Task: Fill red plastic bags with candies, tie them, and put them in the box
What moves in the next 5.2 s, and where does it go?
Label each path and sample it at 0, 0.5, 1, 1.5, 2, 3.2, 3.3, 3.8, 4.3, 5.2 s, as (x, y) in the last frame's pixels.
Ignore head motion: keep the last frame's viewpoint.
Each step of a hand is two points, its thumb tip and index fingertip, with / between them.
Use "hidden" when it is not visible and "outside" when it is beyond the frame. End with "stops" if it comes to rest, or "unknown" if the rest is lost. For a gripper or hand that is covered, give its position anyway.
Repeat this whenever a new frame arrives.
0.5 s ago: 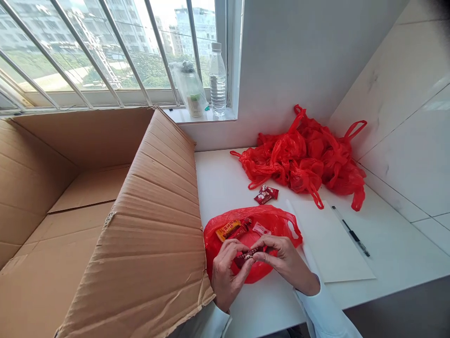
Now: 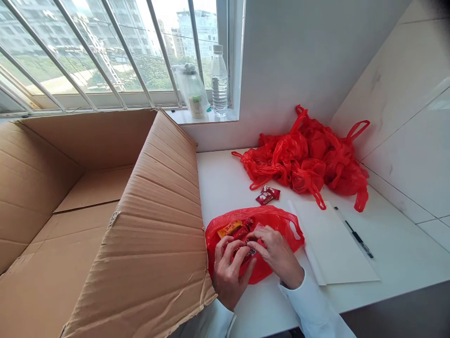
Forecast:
red plastic bag: (253, 242) (253, 242) (253, 242) (253, 241) (251, 245) (271, 248) (277, 251) (259, 250) (261, 249) (264, 253)
pink wrapped candy: (259, 227) (261, 230) (260, 230) (264, 231) (264, 231) (264, 231) (264, 231) (265, 233) (269, 237) (275, 240)
left hand: (249, 256)/(252, 250) (248, 252)/(254, 250) (264, 265)/(265, 254) (268, 269)/(270, 270) (253, 269)/(259, 256) (236, 258)/(224, 237) (236, 258)/(226, 235) (233, 266)/(221, 235) (235, 267)/(225, 237) (239, 261)/(230, 233)
right hand: (253, 238)/(249, 240) (263, 230)/(263, 232) (273, 234)/(264, 232) (269, 250)/(266, 241) (278, 227)/(275, 216) (321, 222)/(321, 203) (307, 225)/(297, 216) (264, 226)/(262, 224) (265, 227)/(264, 226) (285, 222)/(278, 215)

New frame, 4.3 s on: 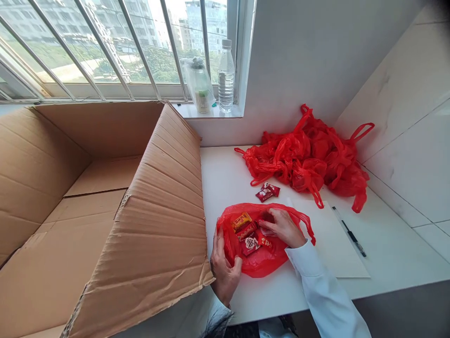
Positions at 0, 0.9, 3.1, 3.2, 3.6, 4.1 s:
red plastic bag: (257, 239) (259, 240) hidden hidden (278, 308) (276, 294)
right hand: (263, 221)/(261, 220) (282, 217)/(275, 209) (261, 334)/(268, 295) outside/(257, 302) (276, 249)/(276, 254) (259, 252)/(237, 254)

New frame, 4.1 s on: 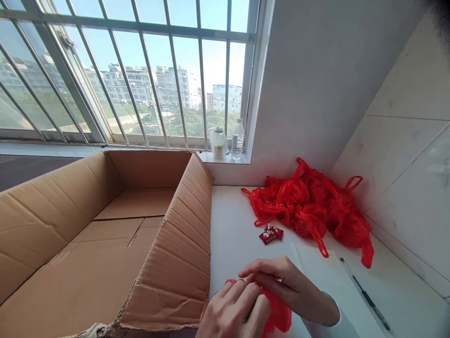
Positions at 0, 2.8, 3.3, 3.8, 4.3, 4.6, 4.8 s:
red plastic bag: (271, 310) (102, 294) (156, 241) (156, 241) hidden hidden hidden
red plastic bag: (264, 200) (264, 200) (260, 196) (238, 225) (244, 256) (249, 269) (251, 274)
right hand: (259, 277)/(242, 280) (117, 247)/(86, 264) (254, 203)/(257, 199) (260, 222)/(249, 219) (263, 275)/(261, 254) (273, 284)/(265, 282) (275, 290)/(269, 288)

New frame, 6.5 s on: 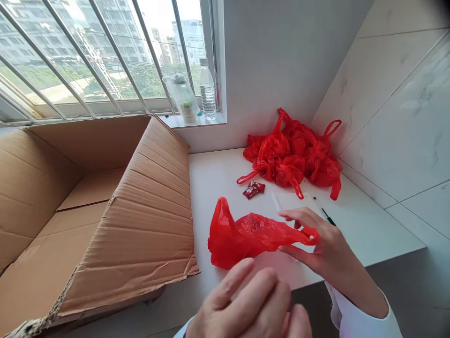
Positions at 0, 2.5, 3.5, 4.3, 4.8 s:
red plastic bag: (247, 238) (240, 228) (240, 236) stops
red candy packet with white label: hidden (240, 221) (232, 225) hidden hidden
dark red candy packet: (259, 187) (259, 187) (259, 187) (252, 190) (281, 182)
left hand: (285, 293)/(299, 295) (224, 240)/(234, 228) (225, 220)/(229, 216) (224, 240)/(232, 220) (217, 241)/(224, 240)
right hand: (284, 239)/(284, 222) (262, 246)/(256, 235) (254, 239)/(250, 235) (252, 192)/(246, 190) (272, 192)/(265, 187)

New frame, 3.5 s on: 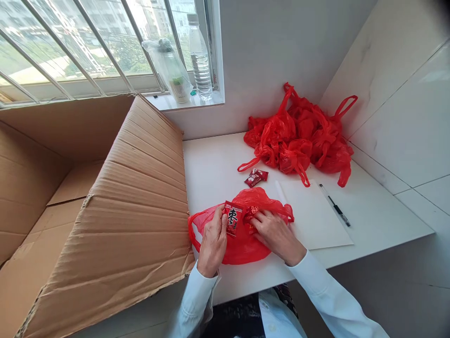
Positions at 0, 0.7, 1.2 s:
dark red candy packet: (262, 176) (251, 178) (280, 171)
left hand: (225, 213)/(229, 207) (225, 233)/(232, 212) (216, 236)/(225, 234)
right hand: (256, 229)/(251, 225) (252, 180)/(247, 179) (277, 181)/(269, 176)

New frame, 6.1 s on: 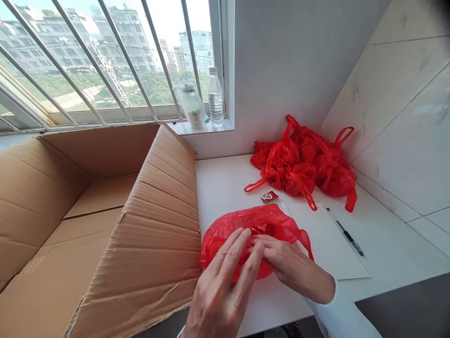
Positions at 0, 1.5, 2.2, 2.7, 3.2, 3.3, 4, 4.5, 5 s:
red plastic bag: (252, 238) hidden (262, 251) (274, 268) (251, 282) (247, 272) (260, 257) (255, 245) (253, 249)
left hand: (240, 267)/(260, 241) (215, 283)/(192, 242) (198, 246)/(201, 227) (254, 263)/(228, 205) unknown

